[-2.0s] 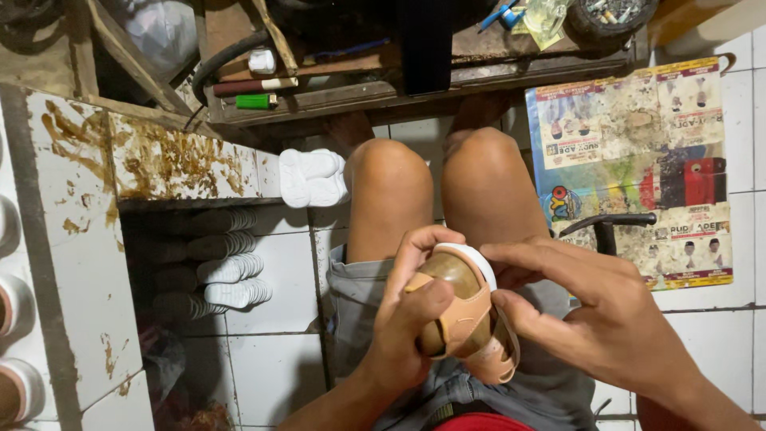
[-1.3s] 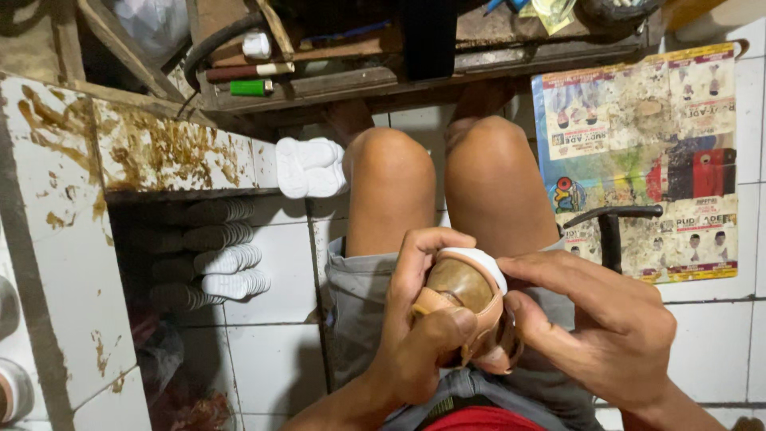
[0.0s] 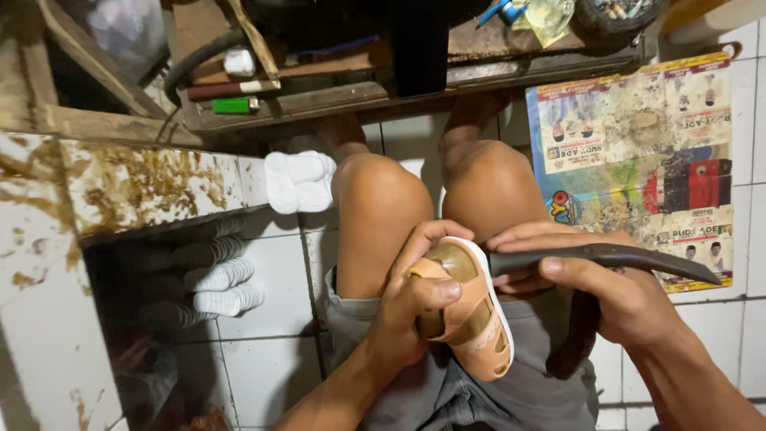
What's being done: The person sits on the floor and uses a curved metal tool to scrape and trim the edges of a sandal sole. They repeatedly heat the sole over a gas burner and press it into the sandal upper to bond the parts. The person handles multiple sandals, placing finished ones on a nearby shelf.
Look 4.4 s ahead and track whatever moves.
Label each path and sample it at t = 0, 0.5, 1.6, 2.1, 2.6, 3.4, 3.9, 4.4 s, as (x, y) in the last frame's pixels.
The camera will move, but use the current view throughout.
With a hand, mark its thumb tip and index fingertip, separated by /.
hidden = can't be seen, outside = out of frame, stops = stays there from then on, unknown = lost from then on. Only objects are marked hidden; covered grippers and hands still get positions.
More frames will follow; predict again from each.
peach sandal with white sole on a shoe last: (467, 308) (467, 296) (467, 293) (511, 410) (489, 317) (484, 319) (476, 321) (478, 315)
cobbler's hammer with curved metal head: (592, 273) (599, 298) (617, 367) (672, 367) (624, 266) (621, 252) (627, 280) (604, 308)
left hand: (445, 289)/(464, 238) (449, 275)/(471, 233) (415, 247)/(443, 217) (503, 404)/(524, 364) (507, 351)/(488, 298) (496, 318)/(493, 284) (474, 293)/(487, 274) (484, 292)/(493, 273)
right hand: (555, 263)/(513, 250) (541, 308)/(515, 280) (586, 365)/(538, 339) (658, 347)/(575, 328) (578, 298)/(530, 284) (578, 286)/(536, 273) (579, 286)/(540, 264) (533, 307)/(524, 260)

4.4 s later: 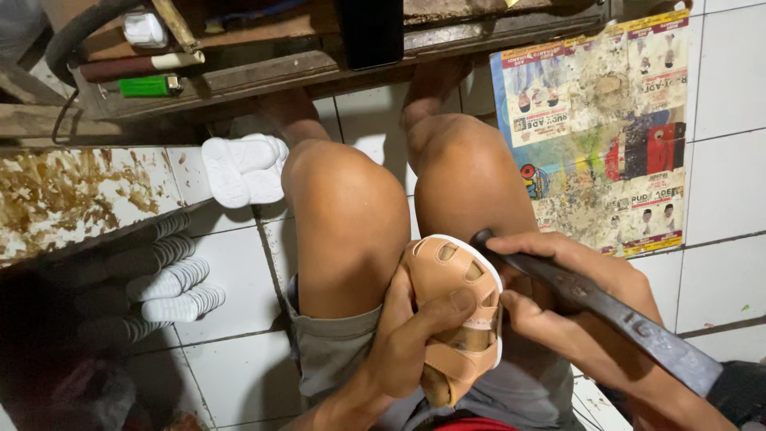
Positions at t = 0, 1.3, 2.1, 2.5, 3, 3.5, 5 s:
peach sandal with white sole on a shoe last: (457, 318) (454, 315) (448, 302) (442, 294) (446, 302) (451, 307) (473, 300)
cobbler's hammer with curved metal head: (589, 304) (608, 319) (605, 374) (601, 343) (595, 314) (608, 298) (631, 277)
left hand: (462, 295)/(469, 268) (454, 278)/(472, 271) (445, 272)/(458, 252) (451, 273)/(456, 254) (448, 276)/(462, 260) (465, 293)/(456, 263) (496, 325)/(476, 286)
right hand: (512, 301)/(500, 252) (548, 322)/(516, 298) (537, 357)/(519, 324) (524, 341)/(498, 313) (552, 306)/(520, 280) (547, 308)/(510, 288) (544, 297)/(507, 276)

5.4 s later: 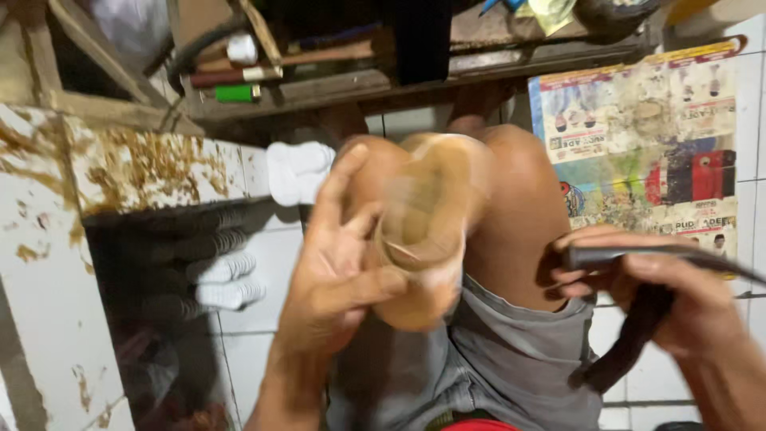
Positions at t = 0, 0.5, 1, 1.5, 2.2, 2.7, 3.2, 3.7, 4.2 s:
peach sandal with white sole on a shoe last: (429, 227) (445, 212) (441, 208) (437, 221) (460, 219) (453, 258) (449, 247) (456, 250) (463, 261)
cobbler's hammer with curved metal head: (652, 273) (596, 318) (594, 304) (610, 312) (628, 288) (624, 316) (609, 293) (605, 261) (615, 279)
left hand: (417, 267)/(372, 162) (438, 190)/(415, 164) (437, 192)/(416, 163) (470, 236)/(386, 176) (499, 258)/(431, 168) (432, 243)/(438, 191) (443, 236)/(458, 189) (453, 240)/(469, 193) (457, 239)/(472, 197)
right hand: (636, 259)/(575, 250) (572, 294)/(540, 252) (571, 279)/(534, 242) (555, 303)/(525, 278) (562, 286)/(537, 260) (559, 309)/(541, 281) (541, 294)/(521, 272) (546, 277)/(514, 259) (545, 288)/(518, 263)

